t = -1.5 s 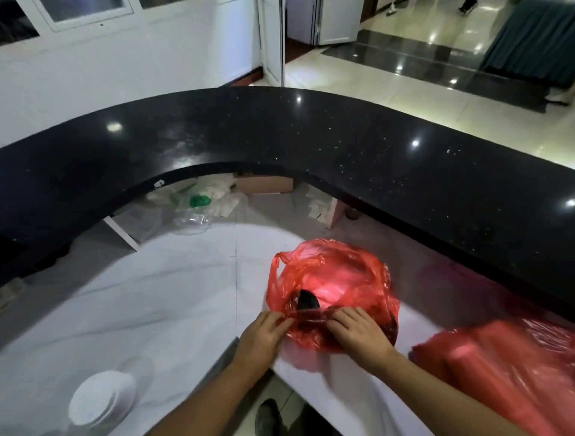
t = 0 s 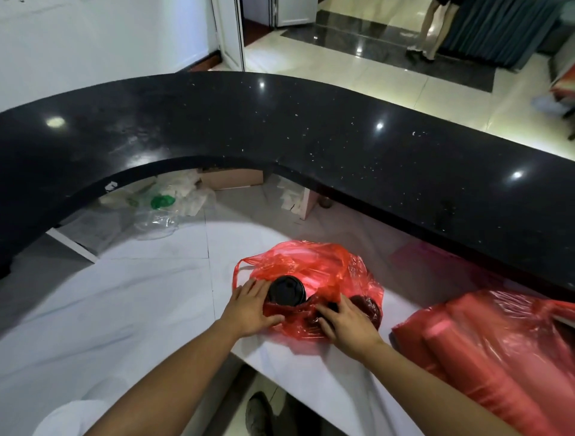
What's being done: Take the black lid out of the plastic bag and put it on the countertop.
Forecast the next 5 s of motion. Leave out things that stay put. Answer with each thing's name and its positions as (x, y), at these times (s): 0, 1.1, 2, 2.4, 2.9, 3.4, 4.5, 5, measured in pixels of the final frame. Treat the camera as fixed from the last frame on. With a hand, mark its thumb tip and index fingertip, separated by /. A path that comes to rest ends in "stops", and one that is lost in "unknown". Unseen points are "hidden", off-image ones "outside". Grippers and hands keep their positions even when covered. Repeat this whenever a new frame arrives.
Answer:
red plastic bag for lids: (313, 288) (313, 298) (314, 313) (314, 313) (314, 313) (314, 313) (314, 313) (311, 302)
stack of black lids: (287, 291) (284, 306) (267, 280) (156, 375) outside outside hidden hidden
left hand: (284, 316)/(268, 278) (270, 336)/(268, 299) (271, 308)/(252, 265) (174, 409)/(142, 372) outside outside (158, 422)/(159, 418) (285, 327)/(287, 311)
right hand: (320, 322)/(319, 310) (282, 319)/(294, 294) (269, 276)/(281, 263) (170, 389)/(162, 347) outside outside (245, 399)/(240, 382) (319, 334)/(307, 301)

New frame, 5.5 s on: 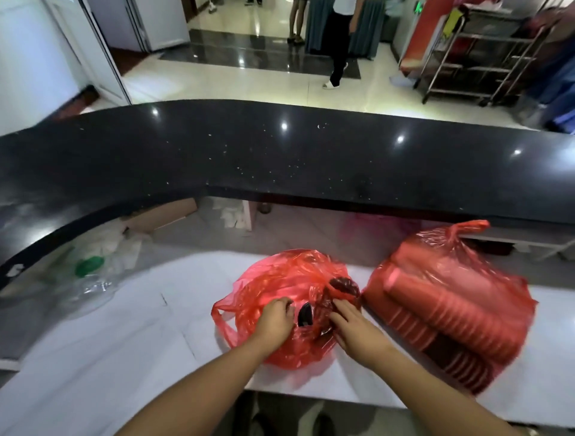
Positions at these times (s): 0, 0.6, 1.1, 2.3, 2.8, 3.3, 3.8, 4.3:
red plastic bag for lids: (287, 304) (289, 302) (291, 300) outside stops
stack of black lids: (305, 315) (303, 312) (303, 306) outside hidden hidden hidden hidden
left hand: (291, 306)/(293, 308) (313, 314)/(308, 311) (309, 310)/(299, 302) outside outside unknown
right hand: (334, 333)/(329, 317) (330, 309)/(326, 290) (333, 310)/(326, 291) outside outside unknown

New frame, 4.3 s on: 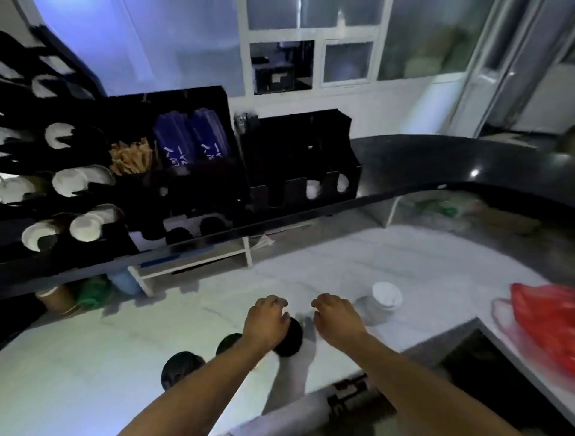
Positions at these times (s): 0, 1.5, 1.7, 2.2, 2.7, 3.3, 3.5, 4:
red plastic bag for lids: (546, 322) (557, 278) (553, 278) (543, 288) (523, 298) (521, 293) (520, 283) (524, 289)
stack of black lids: hidden outside outside outside outside outside outside (549, 286)
left hand: (287, 312)/(286, 303) (563, 313)/outside outside/(572, 281) outside outside/(563, 317) outside/(568, 291) outside (556, 288)/(535, 286)
right hand: (321, 315)/(314, 307) outside outside outside outside outside outside outside

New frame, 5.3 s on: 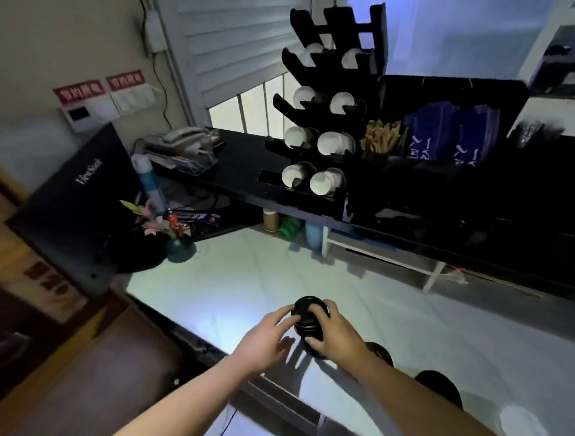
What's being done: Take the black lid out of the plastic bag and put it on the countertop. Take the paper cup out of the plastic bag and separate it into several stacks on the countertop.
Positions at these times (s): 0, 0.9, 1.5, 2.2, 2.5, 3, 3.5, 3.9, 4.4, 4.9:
stack of black lids: (310, 319) (291, 317) hidden hidden hidden hidden hidden hidden hidden hidden
left hand: (290, 337)/(299, 313) (287, 306)/(289, 307) outside unknown
right hand: (307, 338)/(309, 308) (302, 318)/(310, 312) outside unknown

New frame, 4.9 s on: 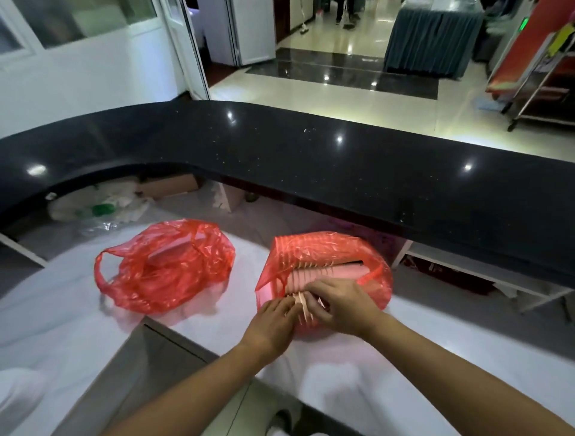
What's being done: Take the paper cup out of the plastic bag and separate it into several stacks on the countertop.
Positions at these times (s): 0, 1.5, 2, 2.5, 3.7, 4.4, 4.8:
stack of brown paper cups: (307, 307) (286, 290) (217, 303) (42, 420) hidden hidden hidden
left hand: (293, 328)/(300, 307) (282, 308)/(274, 269) (205, 324)/(180, 292) outside/(12, 424) unknown
right hand: (307, 291)/(308, 292) (298, 305)/(299, 275) (239, 288)/(244, 319) (124, 333)/(134, 343) unknown

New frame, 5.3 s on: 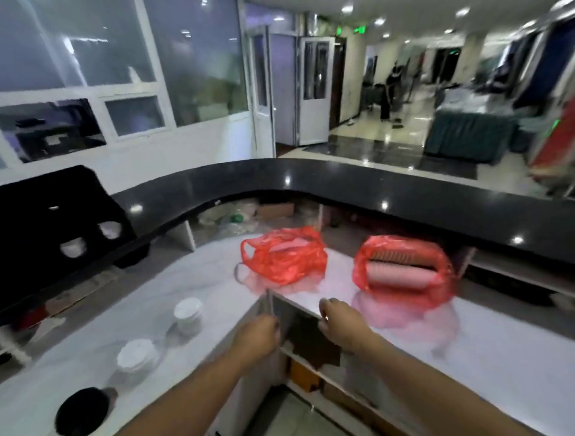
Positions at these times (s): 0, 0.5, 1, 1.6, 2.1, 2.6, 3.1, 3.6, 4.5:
red plastic bag of paper cups: (402, 272) (402, 272) (403, 279) (394, 302) (401, 304) (398, 307) (400, 307) (397, 310) (398, 305)
left hand: (278, 330)/(277, 334) (359, 273)/(357, 277) (388, 246)/(385, 238) (376, 257)/(373, 262) (373, 256)/(372, 259) (378, 278)/(380, 273) (374, 269)/(373, 273) (371, 274)/(363, 272) (361, 275)/(357, 278)
right hand: (321, 322)/(323, 316) (404, 278)/(404, 274) (420, 251)/(428, 242) (430, 277)/(429, 279) (412, 272)/(408, 266) (440, 294)/(436, 287) (447, 301)/(436, 294) (443, 305)/(436, 306) (398, 297)/(393, 277)

